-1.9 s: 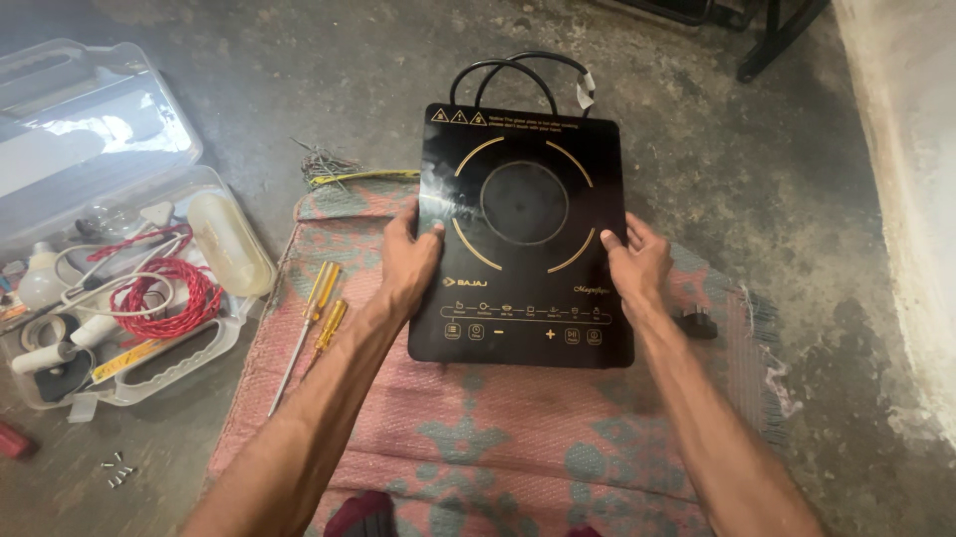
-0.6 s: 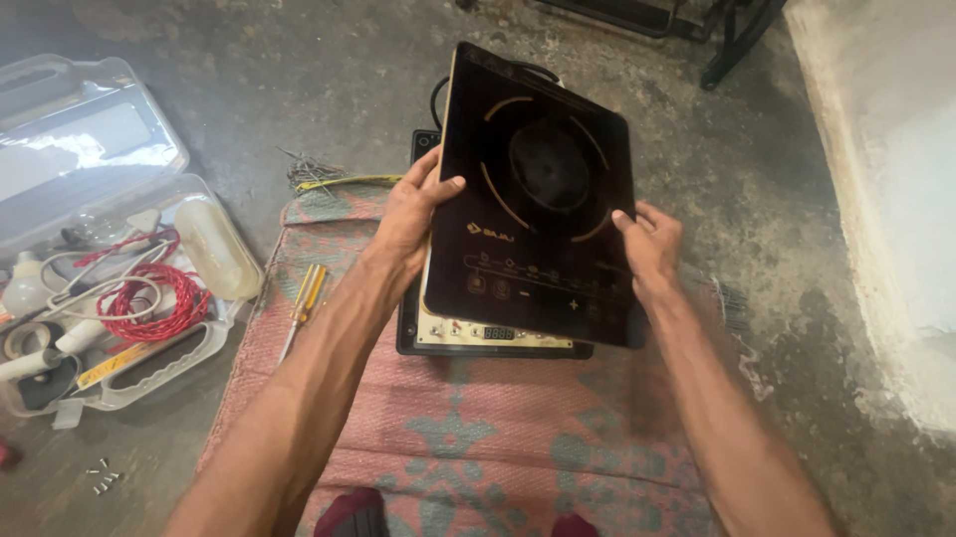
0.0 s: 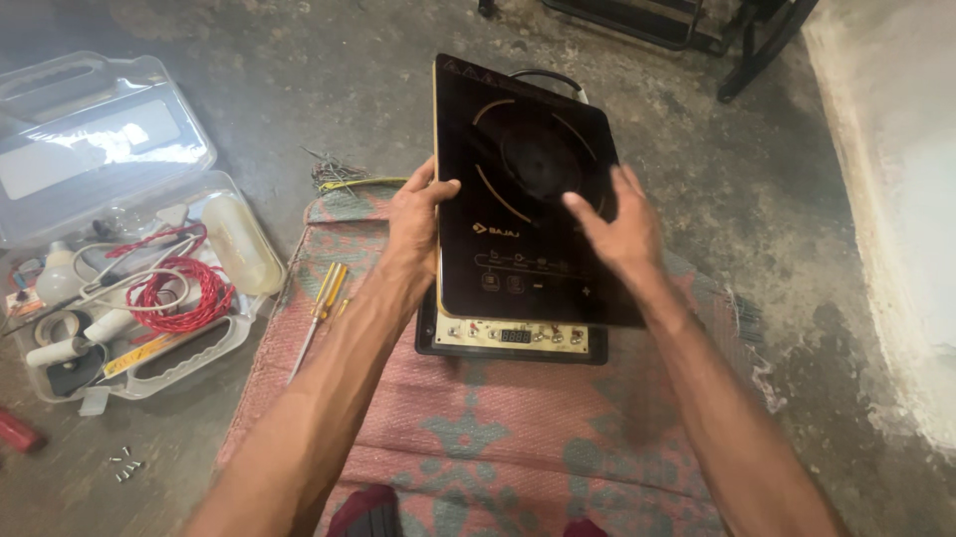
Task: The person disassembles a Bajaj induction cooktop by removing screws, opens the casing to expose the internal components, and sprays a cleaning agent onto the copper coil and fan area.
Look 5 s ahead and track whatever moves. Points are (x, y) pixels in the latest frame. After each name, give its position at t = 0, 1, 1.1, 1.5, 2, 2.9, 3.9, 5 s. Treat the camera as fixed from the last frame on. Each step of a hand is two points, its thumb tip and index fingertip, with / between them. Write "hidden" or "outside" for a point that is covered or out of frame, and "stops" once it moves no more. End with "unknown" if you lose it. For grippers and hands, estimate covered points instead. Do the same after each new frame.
black glass cooktop cover with gold frame: (529, 194) (582, 178) (583, 162) (639, 74) (677, 93) (675, 94) (602, 123) (654, 163)
left hand: (457, 186)/(459, 150) (528, 139)/(513, 101) (540, 124)/(519, 93) (562, 120)/(565, 118) (588, 179)/(595, 173) (626, 125)/(620, 98) (505, 173)/(496, 140) (560, 163)/(561, 139)
right hand: (563, 197)/(618, 165) (556, 239)/(532, 190) (574, 214)/(550, 175) (720, 145)/(706, 101) (782, 104)/(805, 53) (835, 129)/(903, 88) (741, 196)/(766, 169) (757, 186)/(779, 159)

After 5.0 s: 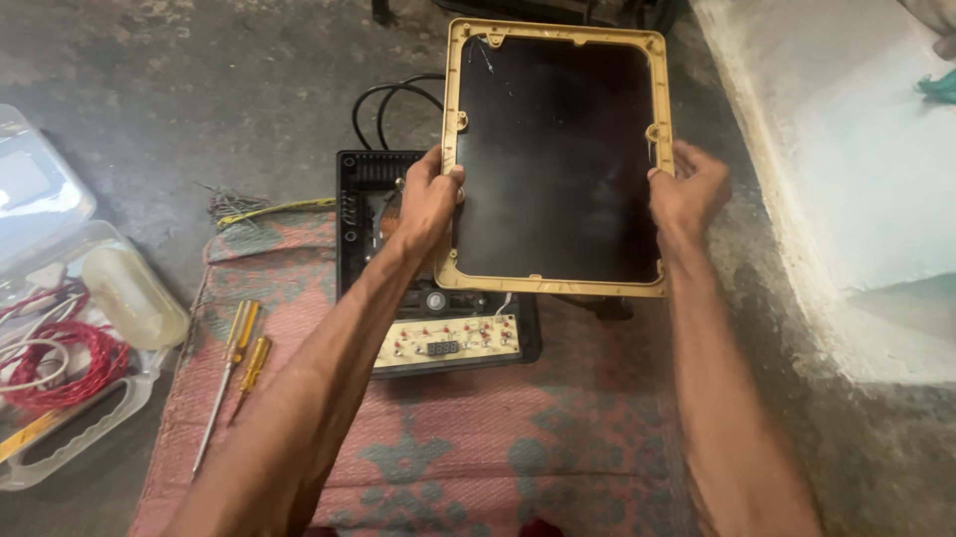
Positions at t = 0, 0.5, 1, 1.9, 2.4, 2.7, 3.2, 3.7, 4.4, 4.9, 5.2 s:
black glass cooktop cover with gold frame: (556, 158) (637, 196) (662, 227) (658, 203) (654, 209) (657, 212) (650, 215) stops
left hand: (458, 171)/(459, 144) (562, 190)/(544, 161) (601, 210)/(578, 183) (605, 164)/(591, 150) (601, 183)/(571, 159) (608, 195)/(571, 161) (611, 227)/(569, 180) (596, 256)/(559, 211) (582, 299)/(560, 259) (564, 304)/(547, 264) (559, 305)/(548, 270)
right hand: (661, 169)/(677, 139) (738, 211)/(753, 194) (751, 245)/(769, 231) (737, 226)/(749, 211) (723, 227)/(741, 211) (720, 230)/(736, 212) (688, 237)/(728, 218) (613, 216)/(650, 188) (555, 242)/(568, 224) (542, 244)/(549, 224) (550, 247)/(554, 232)

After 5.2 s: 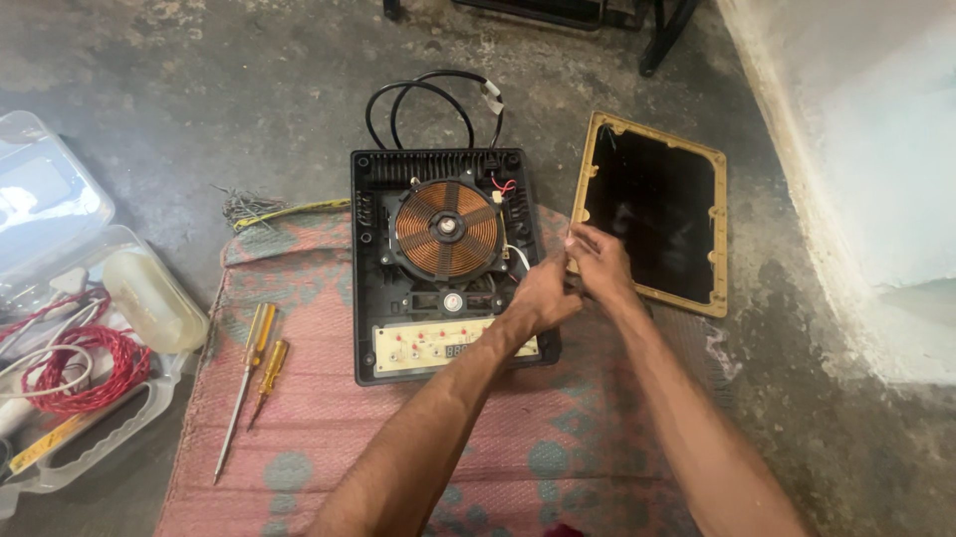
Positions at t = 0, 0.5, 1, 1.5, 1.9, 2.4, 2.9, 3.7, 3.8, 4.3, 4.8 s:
left hand: (579, 301)/(567, 265) (596, 299)/(587, 269) (595, 240)/(577, 223) (599, 244)/(583, 223) (606, 254)/(590, 234) (617, 255)/(600, 236) (606, 256)/(588, 238) (592, 271)/(590, 255) (597, 266)/(586, 247) (609, 275)/(594, 254) (608, 276)/(592, 255)
right hand: (569, 242)/(572, 226) (589, 250)/(591, 234) (627, 245)/(620, 230) (641, 254)/(634, 238) (680, 261)/(673, 246) (677, 264)/(668, 253) (676, 259)/(666, 248) (651, 259)/(642, 248) (649, 258)/(641, 248) (649, 262)/(638, 251) (641, 265)/(629, 255)

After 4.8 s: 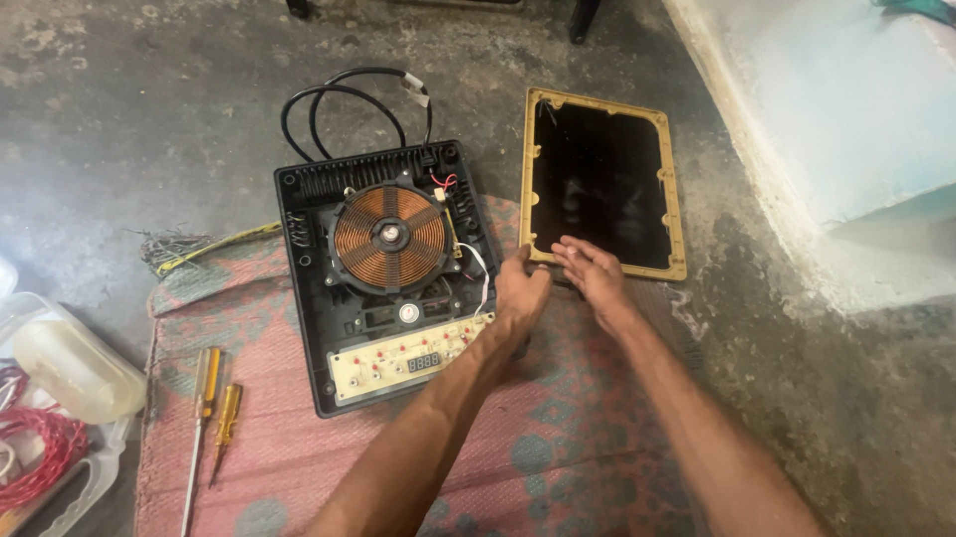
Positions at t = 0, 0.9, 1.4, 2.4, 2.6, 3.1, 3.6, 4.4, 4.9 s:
left hand: (542, 265)/(524, 244) (271, 283)/(271, 264) (288, 296)/(282, 280) (286, 296)/(291, 284) (285, 294)/(288, 283) (285, 293)/(289, 281) (284, 271)/(277, 254) (523, 249)/(523, 231) (522, 237)/(526, 237)
right hand: (573, 248)/(563, 238) (503, 248)/(499, 235) (499, 255)/(497, 240) (492, 282)/(489, 262) (491, 286)/(489, 265) (489, 287)/(490, 264) (492, 279)/(492, 262) (569, 244)/(571, 232) (563, 239)/(560, 229)

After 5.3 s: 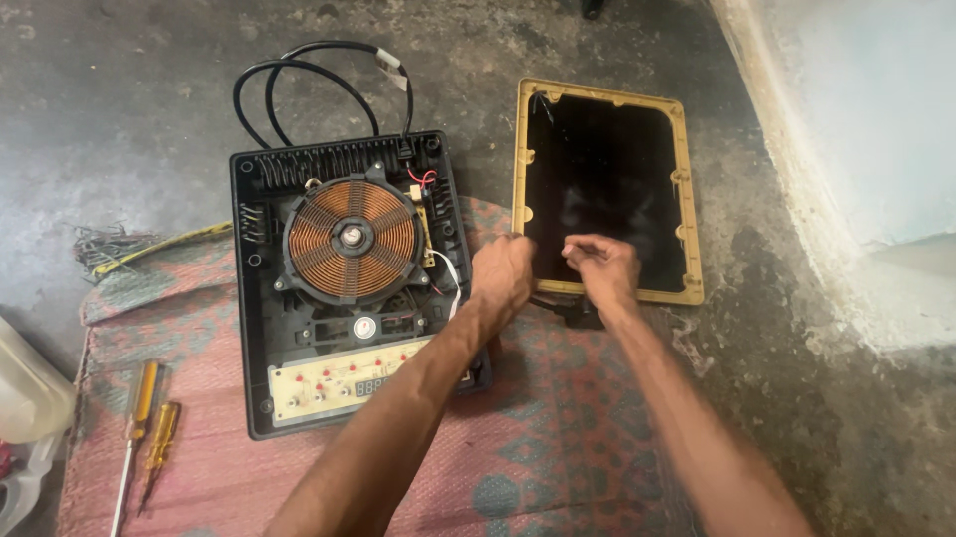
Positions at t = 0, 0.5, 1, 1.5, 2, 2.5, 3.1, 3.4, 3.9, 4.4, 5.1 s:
left hand: (522, 264)/(526, 261) (545, 273)/(545, 233) (548, 270)/(547, 229) (546, 272)/(546, 231) (541, 280)/(542, 255) (540, 282)/(541, 250) (537, 285)/(536, 254) (538, 287)/(535, 255) (536, 285)/(534, 255) (539, 286)/(536, 256) (533, 276)/(535, 254)
right hand: (566, 247)/(566, 237) (568, 229)/(549, 187) (566, 214)/(539, 160) (581, 199)/(588, 161) (586, 230)/(580, 180) (565, 236)/(561, 210) (583, 263)/(568, 227) (575, 276)/(552, 254) (562, 267)/(554, 237) (560, 264)/(550, 230) (566, 264)/(566, 226)

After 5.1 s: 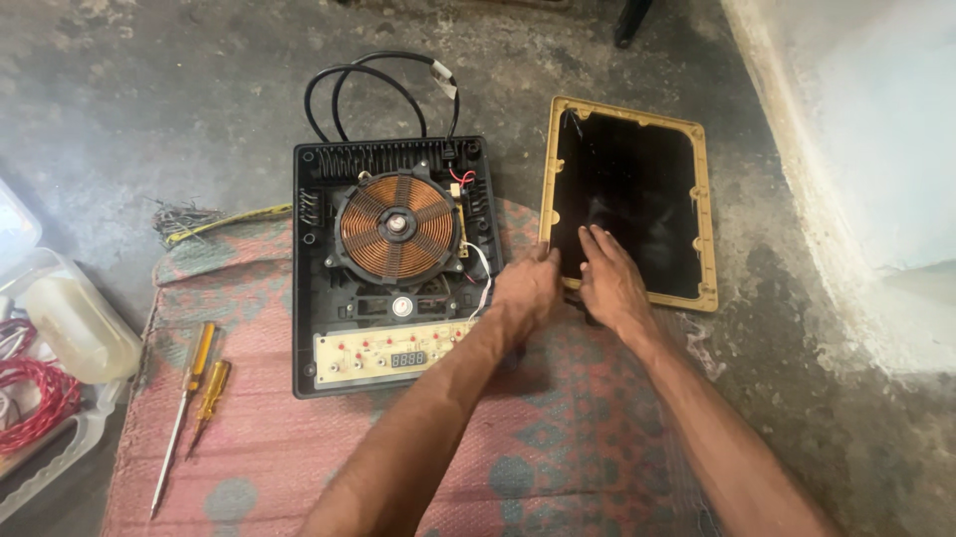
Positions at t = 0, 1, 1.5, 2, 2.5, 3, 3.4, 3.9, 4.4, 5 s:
short yellow screwdriver: (211, 400) (211, 400) (211, 400) (206, 409) (201, 417) (214, 386) (297, 319) (352, 283) (356, 288) (347, 301)
left hand: (551, 277)/(554, 255) (441, 239)/(410, 202) (321, 252)/(317, 249) (212, 367)/(209, 335) (198, 369)/(195, 358) (225, 341)/(217, 337) (304, 260)/(299, 256) (327, 244)/(335, 244) (333, 318)/(339, 308) (344, 328)/(351, 314)
right hand: (585, 267)/(586, 229) (534, 232)/(545, 198) (456, 238)/(458, 231) (412, 304)/(409, 294) (418, 311)/(413, 300) (423, 317)/(420, 307) (396, 315)/(394, 299) (357, 309)/(357, 302) (364, 309)/(361, 290) (359, 315)/(354, 310)

